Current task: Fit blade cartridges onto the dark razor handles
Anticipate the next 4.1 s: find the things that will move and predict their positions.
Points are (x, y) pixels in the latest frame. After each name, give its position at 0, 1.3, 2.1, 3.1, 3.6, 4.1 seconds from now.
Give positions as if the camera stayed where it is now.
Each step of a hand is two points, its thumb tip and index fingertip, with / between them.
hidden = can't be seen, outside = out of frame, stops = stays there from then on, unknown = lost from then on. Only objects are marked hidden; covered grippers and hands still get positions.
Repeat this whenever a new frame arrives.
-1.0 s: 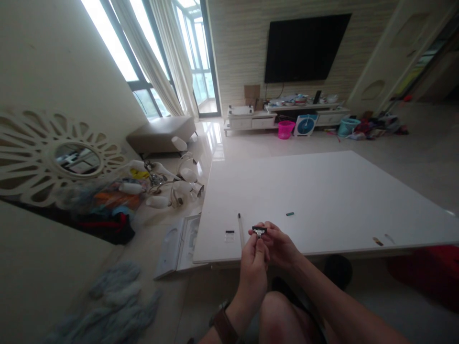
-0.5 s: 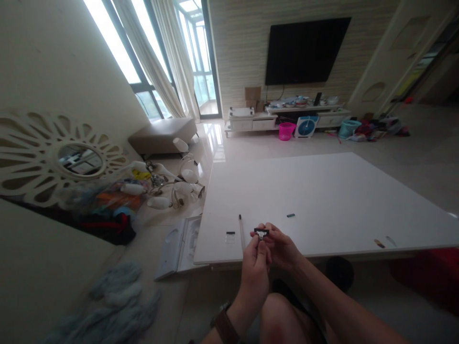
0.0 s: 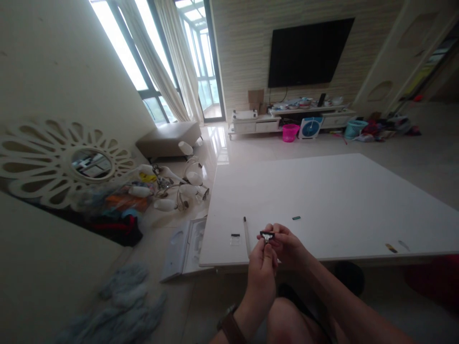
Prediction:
left hand: (270, 241)/(275, 255) (272, 244)/(277, 246) unknown

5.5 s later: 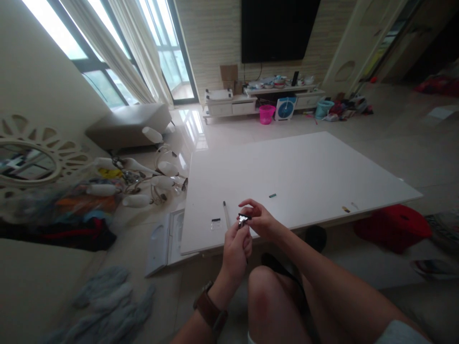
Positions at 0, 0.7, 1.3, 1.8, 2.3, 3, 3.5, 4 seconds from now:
dark razor handle with silver head: (242, 223) (243, 222) (242, 224) (244, 233) (246, 233) (246, 236) (249, 252) (244, 238)
green and black blade cartridge: (245, 216) (243, 215) (244, 217) (249, 220) (251, 218) (250, 218) (249, 226) (245, 210)
left hand: (250, 224)/(246, 232) (253, 225)/(247, 230) (249, 224)/(246, 234) (244, 223)/(250, 239) (245, 224)/(251, 239) (248, 225)/(253, 239) (239, 220)/(252, 235) (246, 219)/(244, 219)
right hand: (247, 224)/(240, 208) (248, 220)/(243, 205) (249, 212)/(245, 204) (252, 216)/(242, 207) (255, 214)/(245, 202) (255, 224)/(238, 209) (248, 222)/(245, 220) (249, 207)/(247, 210)

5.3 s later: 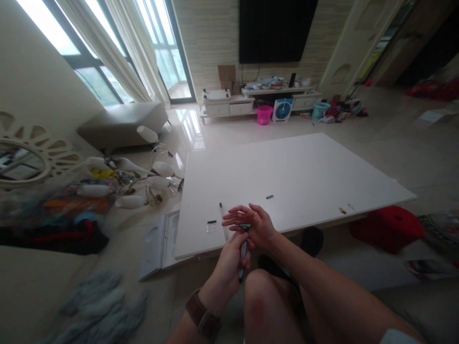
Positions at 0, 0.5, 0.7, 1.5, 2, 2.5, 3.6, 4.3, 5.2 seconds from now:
dark razor handle with silver head: (243, 254) (242, 256) (254, 259) (259, 240) (245, 227) (243, 225) (263, 245) stops
green and black blade cartridge: (245, 226) (201, 227) (201, 227) (201, 227) (201, 227) (126, 239) (266, 198) stops
left hand: (248, 232)/(248, 237) (248, 233)/(250, 236) (262, 241)/(265, 244) (264, 238)/(267, 241) (246, 228)/(251, 226) (245, 227)/(251, 225) (266, 246)/(271, 247) (267, 249)/(273, 249) (268, 250)/(274, 250)

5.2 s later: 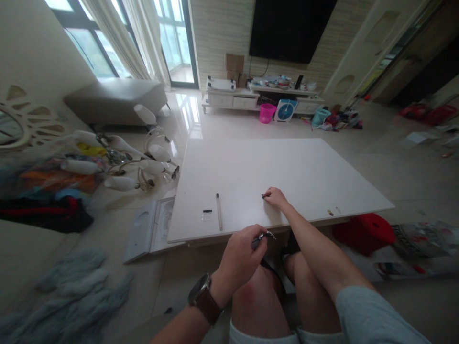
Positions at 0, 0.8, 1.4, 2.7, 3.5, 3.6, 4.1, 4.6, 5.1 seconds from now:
dark razor handle with silver head: (262, 237) (251, 224) stops
green and black blade cartridge: (266, 195) (294, 197) (293, 197) (302, 205) stops
green and black blade cartridge: (264, 197) (293, 200) (293, 201) (300, 206) stops
left hand: (264, 239)/(270, 240) (257, 226)/(257, 227) stops
right hand: (266, 198)/(263, 197) (294, 201)/(293, 199) (294, 201)/(292, 199) (299, 202)/(301, 201) (211, 214)/(212, 213) (208, 216)/(208, 213) (210, 216)/(211, 216) (214, 214)/(214, 213) (216, 216)/(215, 213)

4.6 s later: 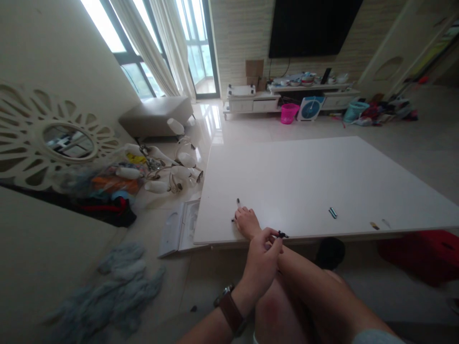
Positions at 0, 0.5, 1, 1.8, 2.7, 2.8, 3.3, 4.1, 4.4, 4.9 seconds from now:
dark razor handle with silver head: (279, 235) (279, 236) (279, 236) (279, 236) (272, 232) (270, 231) (260, 226) (259, 228) (260, 239) (261, 238)
black blade cartridge: (234, 221) (234, 220) (234, 220) (232, 230) (267, 197) (275, 194) (275, 200) (272, 204) (271, 204) (271, 208)
left hand: (281, 239)/(282, 239) (281, 239)/(283, 240) (281, 237)/(283, 239) (281, 239)/(283, 239) (277, 233)/(278, 235) (276, 231)/(275, 233) (269, 227)/(260, 226) (267, 226)/(265, 225) (258, 222)/(264, 228) (260, 223)/(267, 229)
right hand: (237, 220)/(236, 219) (238, 221)/(237, 219) (241, 221)/(237, 220) (236, 230)/(235, 231) (266, 199)/(270, 203) (269, 197)/(275, 203) (269, 205)/(271, 200) (264, 205)/(266, 206) (262, 207)/(264, 204) (263, 209)/(266, 207)

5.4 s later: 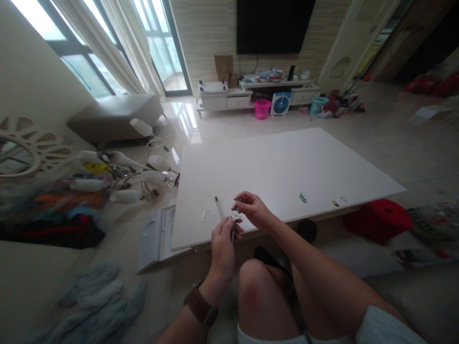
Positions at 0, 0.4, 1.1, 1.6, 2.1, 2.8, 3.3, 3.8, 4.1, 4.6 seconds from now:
dark razor handle with silver head: (234, 230) (230, 235) (224, 229) (230, 235) (234, 234) (234, 232) (234, 232) (234, 220) stops
black blade cartridge: (236, 205) (239, 210) (234, 210) (234, 206) (229, 212) (230, 210) stops
right hand: (235, 204)/(236, 200) (238, 205)/(238, 201) (237, 215)/(234, 210) (236, 207)/(236, 203) (234, 212)/(234, 210) (237, 210)/(233, 208) (239, 211)/(234, 209) stops

